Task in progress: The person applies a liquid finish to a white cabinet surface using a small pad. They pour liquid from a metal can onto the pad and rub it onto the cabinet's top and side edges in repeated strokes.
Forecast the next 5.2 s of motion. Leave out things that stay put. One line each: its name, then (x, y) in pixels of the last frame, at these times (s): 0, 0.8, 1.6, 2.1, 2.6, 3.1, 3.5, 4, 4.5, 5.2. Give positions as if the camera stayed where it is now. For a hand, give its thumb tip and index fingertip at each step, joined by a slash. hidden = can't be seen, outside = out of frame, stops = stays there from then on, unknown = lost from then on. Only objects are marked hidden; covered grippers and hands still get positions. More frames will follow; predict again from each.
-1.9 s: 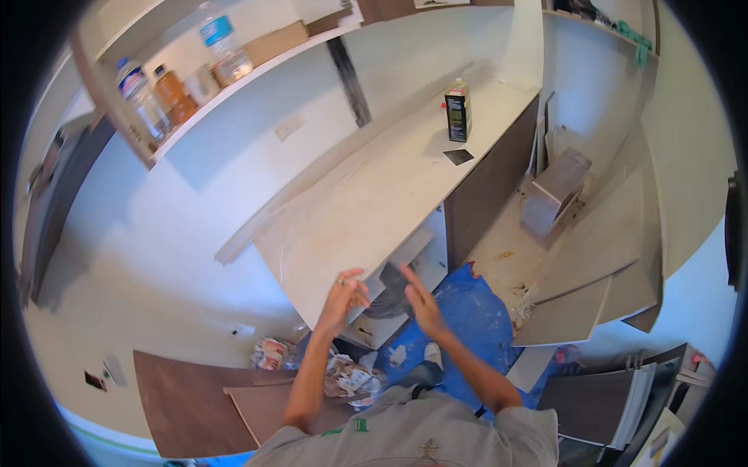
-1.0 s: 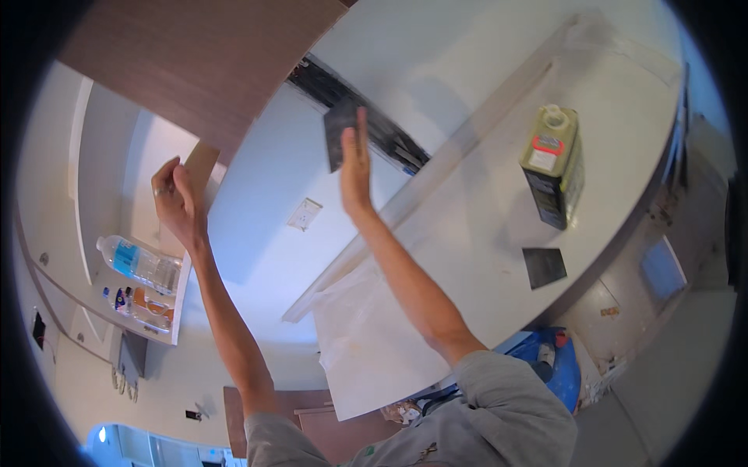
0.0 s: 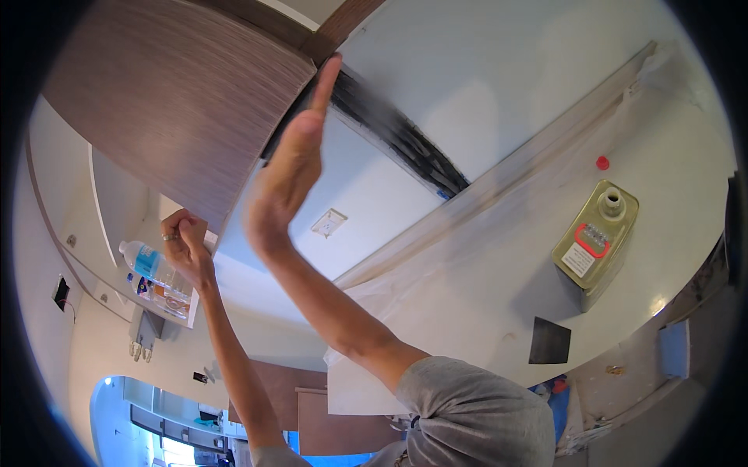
black rectangular pad: (292, 117) hidden (270, 171) (256, 193) (219, 256) (264, 195) (292, 155) (244, 202) (299, 225) (318, 117)
left hand: (183, 221)/(189, 215) (187, 219)/(192, 212) (185, 219)/(195, 216) (186, 217)/(193, 212) (186, 219)/(194, 209) (188, 219)/(194, 210) (192, 217)/(195, 207) (188, 216)/(192, 207) (263, 265)/(247, 256) (177, 293)/(164, 282)
right hand: (307, 127)/(330, 71) (387, 13)/outside (279, 157)/(273, 147) (252, 201)/(241, 193) (228, 236)/(228, 222) (264, 206)/(258, 191) (278, 195)/(271, 184) (254, 213)/(246, 196) (321, 227)/(312, 220) (310, 110)/(334, 85)

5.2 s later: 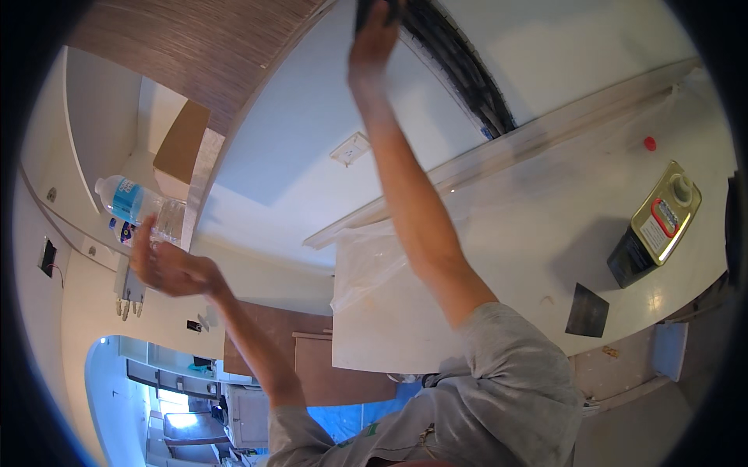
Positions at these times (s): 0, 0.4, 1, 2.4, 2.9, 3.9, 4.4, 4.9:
black rectangular pad: (376, 14) (356, 32) (300, 66) (271, 223) (305, 254) (225, 247) (233, 194) (215, 188)
left hand: (158, 246)/(141, 231) (136, 197)/(132, 180) (139, 185)/(138, 168) (148, 179)/(145, 172) (272, 293)/(281, 219) (222, 257)/(230, 245) (232, 203)/(237, 190) (215, 190)/(216, 187)
right hand: (371, 2)/outside (362, 28)/(364, 13) (297, 67)/(284, 67) (267, 223)/(265, 221) (321, 248)/(324, 235) (149, 159)/(154, 133) (153, 157)/(160, 130) (157, 169)/(164, 144)

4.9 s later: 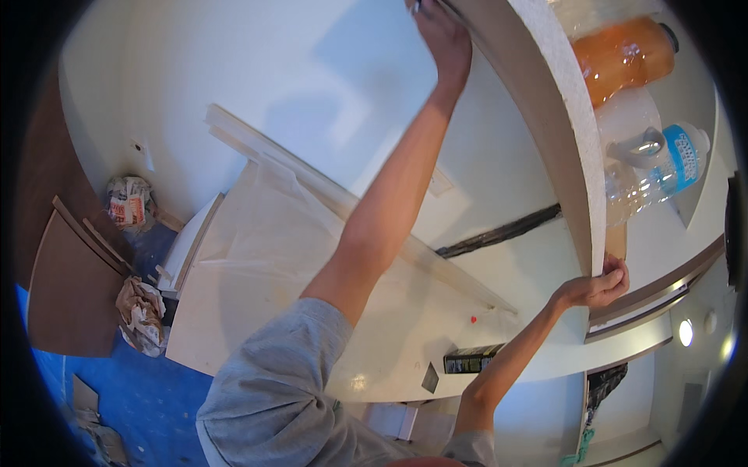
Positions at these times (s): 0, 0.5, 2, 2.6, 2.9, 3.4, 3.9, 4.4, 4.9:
black rectangular pad: (435, 6) (524, 112) (491, 296) (480, 413) (493, 419) (515, 377) (527, 349) hidden hidden
left hand: (440, 10)/outside (535, 119)/(528, 92) (501, 289)/(501, 291) (482, 404)/(472, 403) (499, 415)/(488, 410) (584, 313)/(595, 318) (591, 306)/(592, 302) (608, 300)/(605, 287) (614, 293)/(612, 277)
right hand: (621, 273)/(619, 260) (621, 275)/(619, 258) (608, 303)/(630, 298) (492, 434)/(489, 400) (498, 427)/(500, 407) (518, 381)/(520, 372) (532, 351)/(530, 346) (580, 330)/(580, 322) (581, 322)/(582, 313)

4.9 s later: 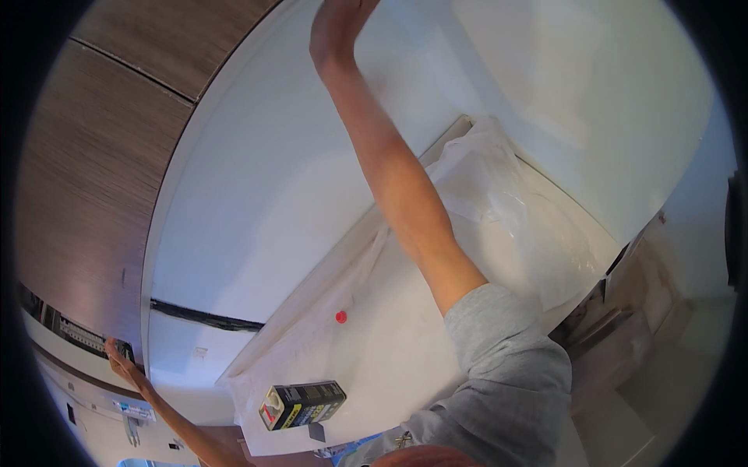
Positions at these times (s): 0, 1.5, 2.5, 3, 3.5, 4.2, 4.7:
black rectangular pad: hidden outside (218, 112) (187, 162) (166, 268) (173, 342) (245, 351)
left hand: (107, 347)/(109, 334) (137, 343)/(121, 341) (136, 350)/(136, 354) (134, 346)/(135, 349) (137, 339)/(133, 341) (149, 326)/(137, 324) (197, 389)/(184, 382)
right hand: outside outside (274, 40)/(279, 26) (186, 177)/(188, 159) (174, 252)/(172, 229) (173, 342)/(165, 327) (255, 346)/(246, 347)

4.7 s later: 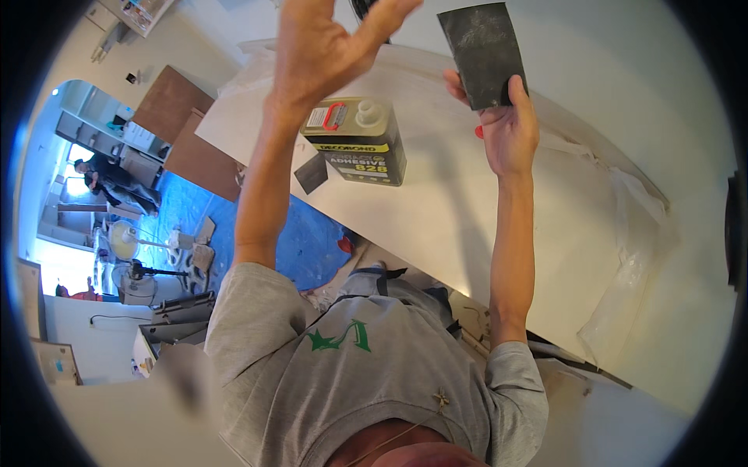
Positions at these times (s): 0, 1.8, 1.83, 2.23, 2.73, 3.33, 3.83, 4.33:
black rectangular pad: (484, 56) (271, 114) (270, 112) (294, 130) (285, 127) stops
dark trapezoid scraper pad: (311, 174) (311, 174) (311, 174) (311, 174) (311, 174) (304, 190) (339, 214) (411, 238)
left hand: outside (266, 124)/(276, 120) (264, 122)/(274, 119) (279, 126)/(272, 124) (302, 168)/(299, 152) (301, 207)/(302, 199) (328, 234)/(329, 231) (359, 256)/(363, 248)
right hand: (518, 77)/(477, 52) (262, 140)/(266, 107) (272, 147)/(277, 113) (431, 217)/(443, 202) (375, 216)/(370, 195) (328, 206)/(337, 193) (339, 223)/(344, 228) (406, 252)/(412, 242)

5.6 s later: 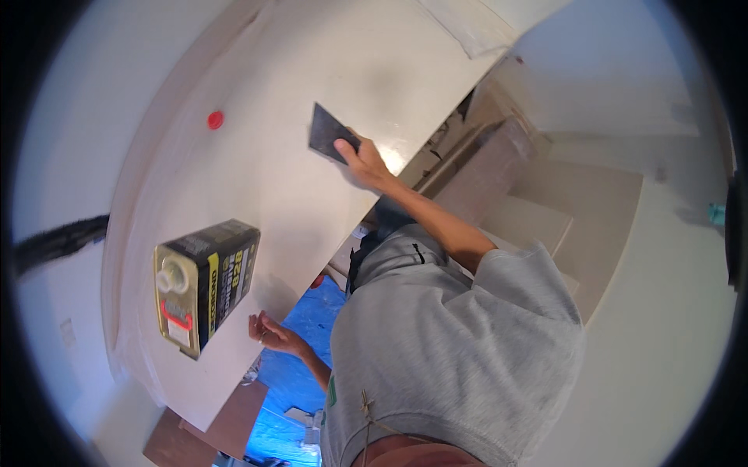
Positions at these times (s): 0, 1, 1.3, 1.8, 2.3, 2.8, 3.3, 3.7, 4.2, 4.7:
dark trapezoid scraper pad: (331, 134) (286, 107) (271, 105) (294, 62) (235, 185) (270, 331) (192, 201) (247, 146) (309, 64) (354, 69)
gold and black metal adhesive can: (205, 284) (214, 225) (248, 174) (277, 119) (329, 261) (370, 313) (270, 326) (277, 227) (285, 160) (312, 110)
left hand: (261, 317)/(249, 316) (246, 245)/(200, 267) (281, 198)/(226, 228) (306, 167)/(231, 188) (380, 256)/(360, 289) (408, 295)/(399, 324) (322, 290)/(274, 342) (328, 234)/(273, 279) (321, 194)/(253, 224) (327, 162)/(255, 162)
right hand: (336, 143)/(333, 134) (296, 95)/(279, 109) (281, 96)/(260, 115) (304, 58)/(280, 77) (261, 183)/(264, 219) (286, 321)/(305, 335) (244, 215)/(235, 223) (267, 170)/(256, 181) (316, 51)/(306, 67) (353, 56)/(342, 69)

